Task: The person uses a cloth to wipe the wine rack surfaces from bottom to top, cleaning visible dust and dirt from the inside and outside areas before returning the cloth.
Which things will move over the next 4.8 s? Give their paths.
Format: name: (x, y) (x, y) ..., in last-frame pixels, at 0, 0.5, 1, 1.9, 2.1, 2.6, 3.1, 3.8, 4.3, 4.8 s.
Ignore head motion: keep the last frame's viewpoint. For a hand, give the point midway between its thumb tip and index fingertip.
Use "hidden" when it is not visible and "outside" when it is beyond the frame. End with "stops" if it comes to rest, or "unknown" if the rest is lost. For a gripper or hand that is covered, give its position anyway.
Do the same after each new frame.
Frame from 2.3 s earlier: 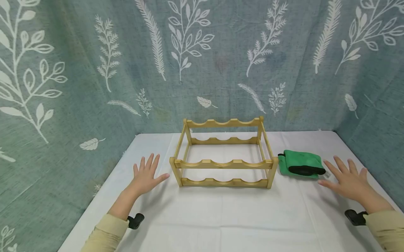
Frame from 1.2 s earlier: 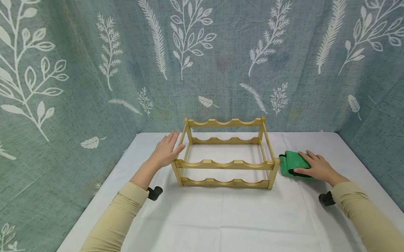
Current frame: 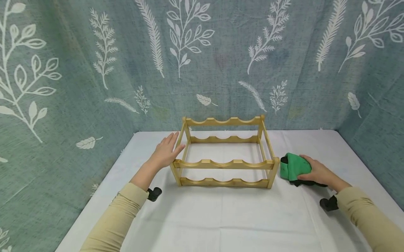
green and black cloth: (299, 170) (301, 160) (304, 149) (243, 176) (225, 188) (190, 194) (178, 193) (208, 193) (242, 192) (270, 196)
right hand: (290, 166) (294, 156) (299, 142) (237, 170) (221, 180) (185, 189) (177, 189) (205, 189) (240, 189) (266, 193)

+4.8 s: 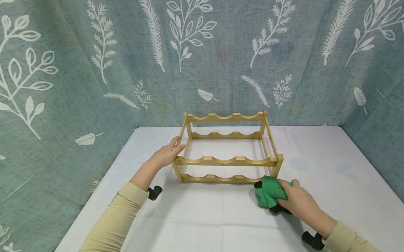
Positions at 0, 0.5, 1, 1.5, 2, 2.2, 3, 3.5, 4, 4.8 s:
wooden wine rack: (227, 148) (227, 148) (227, 148) (227, 148) (227, 148) (227, 148) (225, 147) (226, 147) (229, 145) (233, 142)
green and black cloth: (273, 194) (220, 201) (183, 192) (208, 192) (242, 193) (257, 194) (281, 170) (275, 187) (284, 164) (231, 165)
right hand: (269, 191) (215, 194) (182, 185) (206, 186) (240, 188) (255, 188) (281, 165) (273, 180) (283, 160) (228, 161)

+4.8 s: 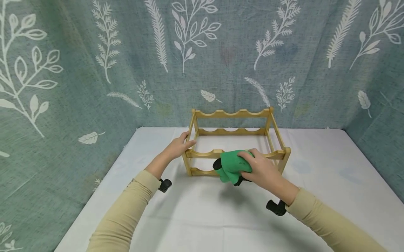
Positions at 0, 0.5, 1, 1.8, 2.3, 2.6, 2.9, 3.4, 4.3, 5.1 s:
wooden wine rack: (235, 143) (235, 144) (235, 143) (235, 143) (238, 144) (244, 146) stops
green and black cloth: (234, 167) (189, 168) (208, 165) (289, 168) (268, 170) (249, 173) (224, 173) (193, 172) (190, 184) (244, 188)
left hand: (186, 135) (185, 133) (185, 132) (185, 133) (188, 134) (193, 136) (194, 137) stops
right hand: (231, 163) (189, 162) (207, 162) (289, 165) (267, 166) (247, 168) (223, 168) (193, 168) (190, 180) (243, 182)

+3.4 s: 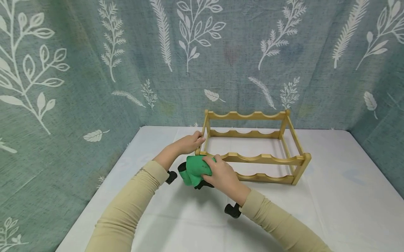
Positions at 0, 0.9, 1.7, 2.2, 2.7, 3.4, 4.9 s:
wooden wine rack: (250, 147) (250, 147) (250, 146) (250, 146) (250, 147) (255, 157) (255, 158)
green and black cloth: (196, 172) (193, 183) (247, 188) (298, 190) (320, 171) (293, 128) (218, 147)
left hand: (197, 137) (197, 137) (197, 139) (197, 139) (196, 140) (197, 149) (196, 150)
right hand: (196, 167) (193, 179) (246, 182) (297, 186) (320, 168) (292, 123) (210, 142)

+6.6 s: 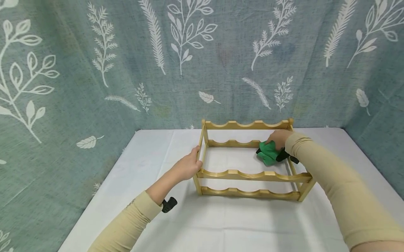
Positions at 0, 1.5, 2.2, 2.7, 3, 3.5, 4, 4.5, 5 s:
green and black cloth: (270, 153) (213, 135) (256, 132) (272, 134) (269, 136) (246, 136) (217, 148) (249, 150) (267, 145)
right hand: (263, 146) (208, 129) (252, 125) (268, 126) (264, 129) (239, 132) (212, 144) (242, 144) (262, 135)

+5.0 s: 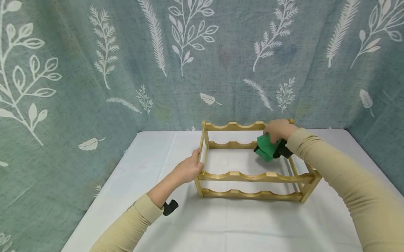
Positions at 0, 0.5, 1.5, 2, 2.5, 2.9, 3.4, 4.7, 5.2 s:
wooden wine rack: (253, 161) (254, 161) (251, 162) (238, 164) (234, 165) (234, 165) (238, 163) (240, 151) (241, 151)
green and black cloth: (269, 147) (279, 147) (302, 148) (287, 171) (301, 129) (290, 139) (298, 149) (281, 167) (229, 207)
left hand: (193, 155) (194, 155) (191, 150) (177, 136) (199, 153) (217, 174) (216, 170) (205, 144) (210, 151)

